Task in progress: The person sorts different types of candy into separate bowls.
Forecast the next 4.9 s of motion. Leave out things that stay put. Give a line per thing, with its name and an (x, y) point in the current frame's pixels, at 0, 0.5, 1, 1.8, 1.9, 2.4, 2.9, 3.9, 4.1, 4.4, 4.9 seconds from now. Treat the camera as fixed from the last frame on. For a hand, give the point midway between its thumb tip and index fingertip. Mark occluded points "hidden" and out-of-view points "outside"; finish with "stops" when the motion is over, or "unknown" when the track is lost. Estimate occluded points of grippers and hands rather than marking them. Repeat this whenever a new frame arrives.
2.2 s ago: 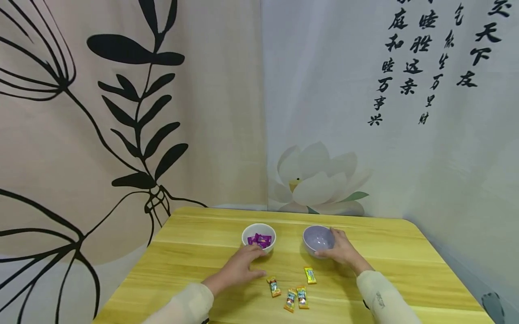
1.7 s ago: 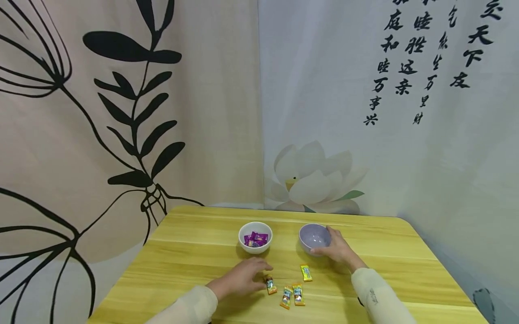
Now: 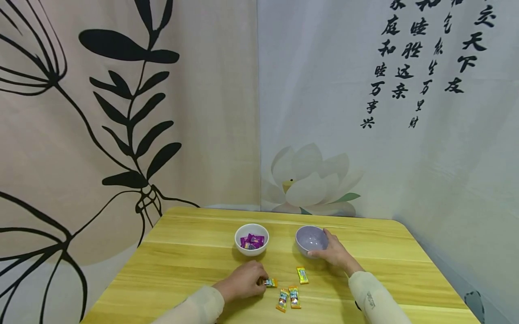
orange-yellow wrapped candy: (269, 283) (274, 272) (294, 249) (307, 233) (307, 242) (315, 245) stops
left hand: (260, 285) (270, 274) (287, 253) (300, 235) (299, 235) (293, 240) (289, 256) (277, 292) (281, 295) (281, 299) (281, 301)

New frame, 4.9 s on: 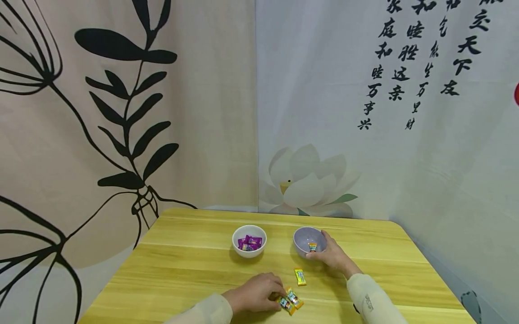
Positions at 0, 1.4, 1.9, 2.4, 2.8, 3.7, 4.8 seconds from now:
orange-yellow wrapped candy: (286, 304) (279, 293) (283, 271) (294, 248) (298, 234) (307, 249) (307, 249)
left hand: (279, 303) (273, 294) (279, 273) (289, 250) (293, 236) (297, 237) (289, 283)

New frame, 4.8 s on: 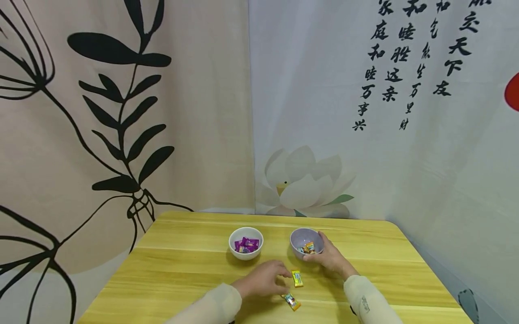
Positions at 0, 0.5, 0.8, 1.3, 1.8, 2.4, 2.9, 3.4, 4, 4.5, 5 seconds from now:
orange-yellow wrapped candy: (291, 301) (291, 300) (291, 300) (292, 300) (288, 297) (284, 275) (287, 259) (293, 241) (306, 246) stops
left hand: (285, 284) (286, 295) (285, 298) (284, 301) (280, 298) (279, 275) (281, 261) (287, 243) (295, 238) (290, 240) (283, 262)

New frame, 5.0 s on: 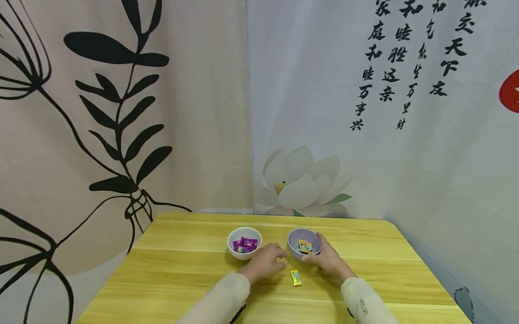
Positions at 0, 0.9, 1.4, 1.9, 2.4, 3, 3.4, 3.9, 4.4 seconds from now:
bright yellow wrapped candy: (296, 278) (296, 278) (295, 277) (294, 280) (286, 278) (285, 261) (288, 248) (299, 240) (304, 244)
left hand: (282, 261) (286, 280) (289, 277) (286, 280) (280, 279) (279, 262) (283, 250) (292, 241) (295, 242)

